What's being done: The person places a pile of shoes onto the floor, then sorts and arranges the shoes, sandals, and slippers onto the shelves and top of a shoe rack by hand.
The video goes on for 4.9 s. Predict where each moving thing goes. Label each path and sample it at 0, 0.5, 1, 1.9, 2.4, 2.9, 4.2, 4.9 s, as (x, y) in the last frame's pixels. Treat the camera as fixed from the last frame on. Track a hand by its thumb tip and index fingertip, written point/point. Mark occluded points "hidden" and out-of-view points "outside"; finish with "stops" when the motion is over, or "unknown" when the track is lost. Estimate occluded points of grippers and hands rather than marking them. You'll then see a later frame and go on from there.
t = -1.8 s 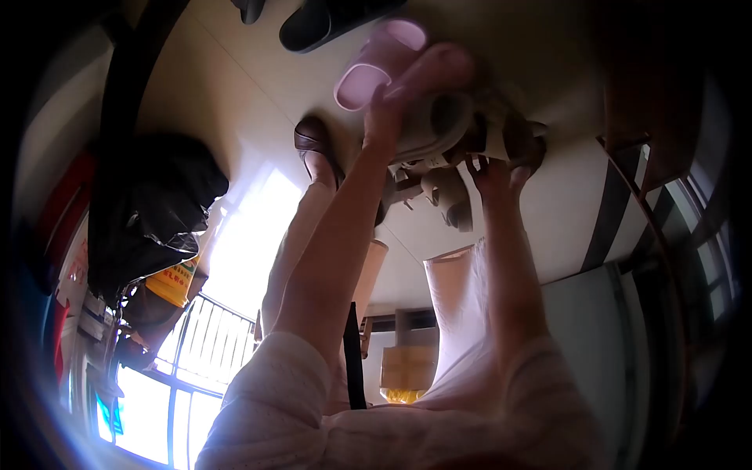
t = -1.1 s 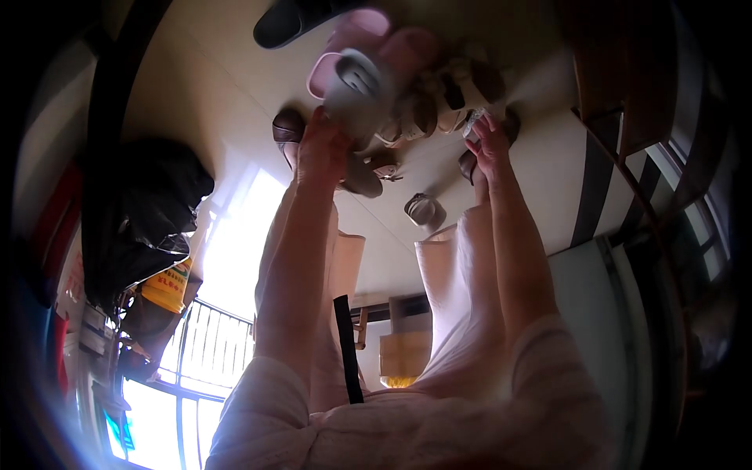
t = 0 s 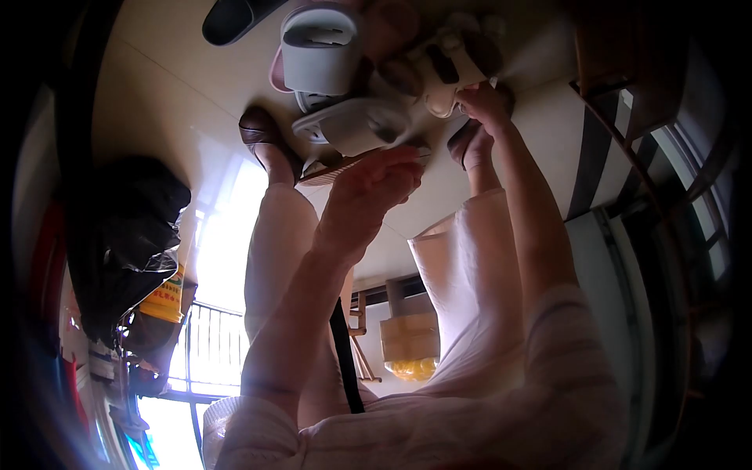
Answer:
pair of glittery tan sandals: (449, 98) (463, 101) (551, 87) outside outside outside (673, 120) (662, 117)
left hand: (408, 175)/(417, 152) (414, 175)/(426, 153) (419, 166)/(430, 146) (441, 181)/(448, 163) (435, 173)/(448, 153) (421, 170)/(436, 152) (441, 176)/(453, 160) (443, 173)/(455, 156)
right hand: (453, 88)/(458, 89) (473, 83)/(477, 85) (553, 103)/(555, 97) outside outside outside (658, 125)/(665, 121) (646, 140)/(666, 129)

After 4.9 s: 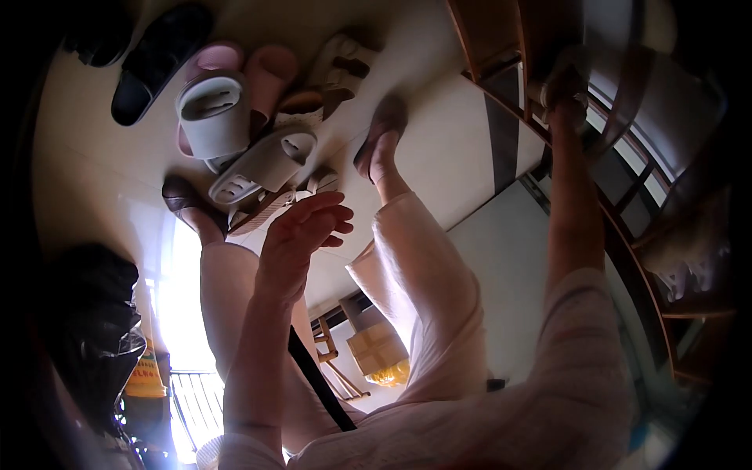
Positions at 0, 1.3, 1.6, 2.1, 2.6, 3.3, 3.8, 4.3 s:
cream buckle sandal: (317, 182) (317, 182) (316, 202) (321, 260) (274, 230) (332, 225) (372, 208) (407, 29)
cream buckle sandal: (341, 70) (341, 70) (341, 70) (341, 70) (341, 70) (341, 70) (361, 50) outside
left hand: (330, 218)/(341, 196) (329, 299)/(325, 290) (336, 298)/(331, 286) (290, 241)/(286, 234) (206, 165)/(200, 155) (347, 131)/(341, 142) (349, 84)/(343, 74) outside
right hand: (551, 106)/(571, 90) (327, 192)/(325, 182) (316, 173)/(316, 169) (331, 269)/(334, 249) (313, 261)/(315, 242) (347, 252)/(350, 232) (395, 227)/(387, 206) (396, 159)/(407, 128)

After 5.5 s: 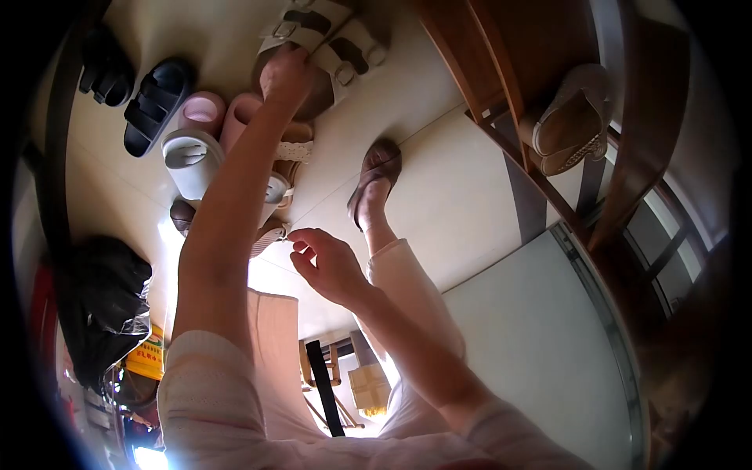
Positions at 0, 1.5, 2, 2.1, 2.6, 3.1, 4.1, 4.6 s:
cream buckle sandal: (347, 65) (563, 68) (561, 56) stops
left hand: (312, 60)/(305, 57) (579, 12)/(582, 11) (576, 3)/(576, 5) (569, 5)/(569, 9) (506, 36)/(503, 29) (463, 89)/(447, 84) (546, 119)/(556, 101) (507, 56)/(491, 24)
right hand: (295, 255)/(293, 237) (293, 258)/(293, 249) (291, 260)/(290, 241) (287, 260)/(286, 243) (282, 259)/(281, 248) (282, 266)/(282, 254) (284, 279)/(275, 256) (280, 277)/(275, 250)

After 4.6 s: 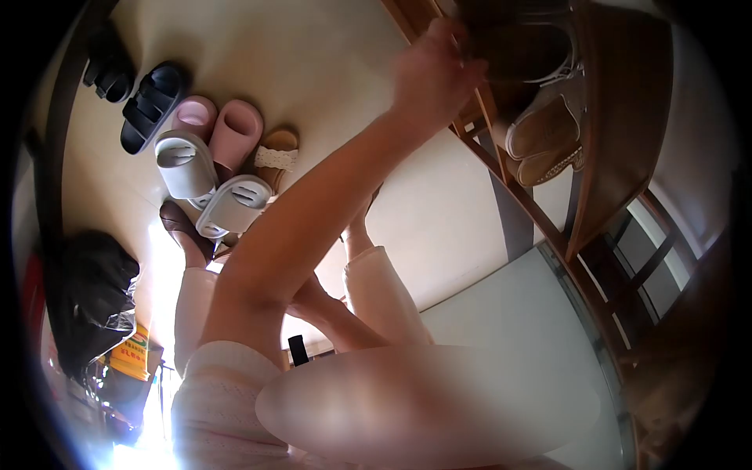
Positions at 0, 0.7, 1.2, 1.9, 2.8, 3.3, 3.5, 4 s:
gray slotted slipper: (187, 168) (187, 168) (196, 161) (128, 222) hidden hidden hidden hidden
gray slotted slipper: (234, 207) (234, 207) (234, 207) (210, 212) (154, 427) hidden hidden hidden
left hand: (476, 65)/(461, 34) (216, 209)/(217, 203) (207, 215)/(201, 212) (144, 242)/(149, 240) (98, 439)/(97, 419) unknown
right hand: (253, 275)/(251, 251) (245, 271)/(243, 256) (238, 267)/(239, 255) (240, 215)/(248, 193) unknown

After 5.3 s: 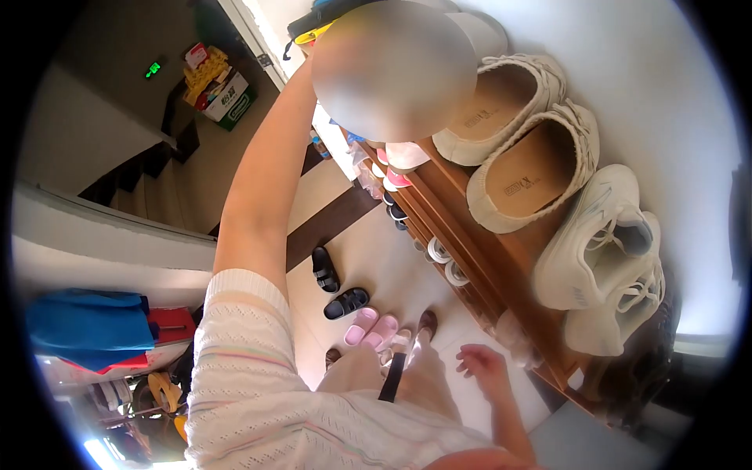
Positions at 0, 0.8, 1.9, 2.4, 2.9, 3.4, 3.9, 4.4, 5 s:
gray slotted slipper: (479, 35) (436, 65) (434, 64) (425, 64) stops
left hand: (369, 54)/(360, 32) (329, 43)/(335, 38) (425, 39)/(423, 26) (435, 20)/(421, 5) (534, 121)/(530, 102) (530, 120)/(526, 104) (393, 110)/(400, 83) (393, 108)/(395, 86) (397, 108)/(409, 87)
right hand: (467, 358)/(463, 350) (460, 354)/(456, 347) (461, 361)/(456, 354) (456, 361)/(452, 354) (448, 368)/(445, 358) (447, 369)/(443, 362) (435, 367)/(431, 359) (446, 364)/(443, 353) (492, 371)/(488, 360)

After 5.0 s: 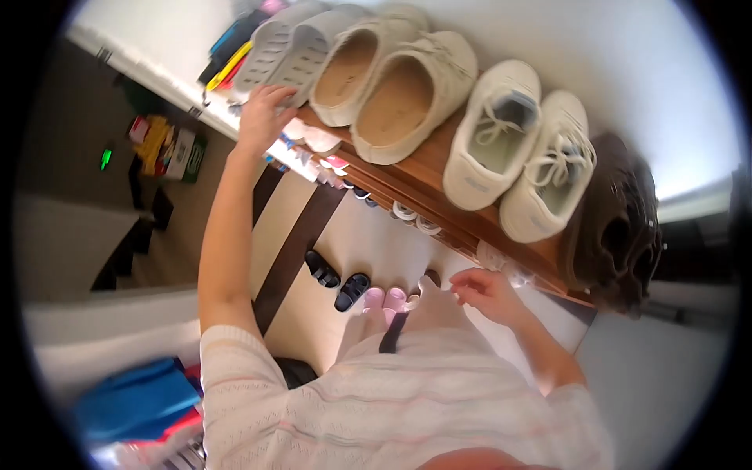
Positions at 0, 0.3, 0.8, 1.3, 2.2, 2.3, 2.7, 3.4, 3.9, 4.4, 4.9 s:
gray slotted slipper: (270, 49) (270, 49) (270, 49) (270, 49) (274, 58) (274, 59) (271, 59) (271, 58) (235, 71) stops
left hand: (292, 110)/(293, 91) (286, 108)/(284, 90) (232, 84)/(233, 81) (231, 89)/(230, 85) (229, 89)/(229, 86) (229, 89)/(229, 86) (227, 90)/(226, 87) (229, 88)/(225, 87) (206, 95)/(203, 92) (212, 100)/(211, 96) (227, 93)/(227, 87)
right hand: (459, 290)/(453, 282) (454, 283)/(445, 272) (364, 202)/(365, 193) (259, 39)/(265, 37) (284, 23)/(286, 13) (285, 23)/(287, 13) (278, 27)/(284, 14) (280, 27)/(286, 13) (230, 54)/(222, 51) (231, 66)/(219, 62) (230, 63)/(213, 59)

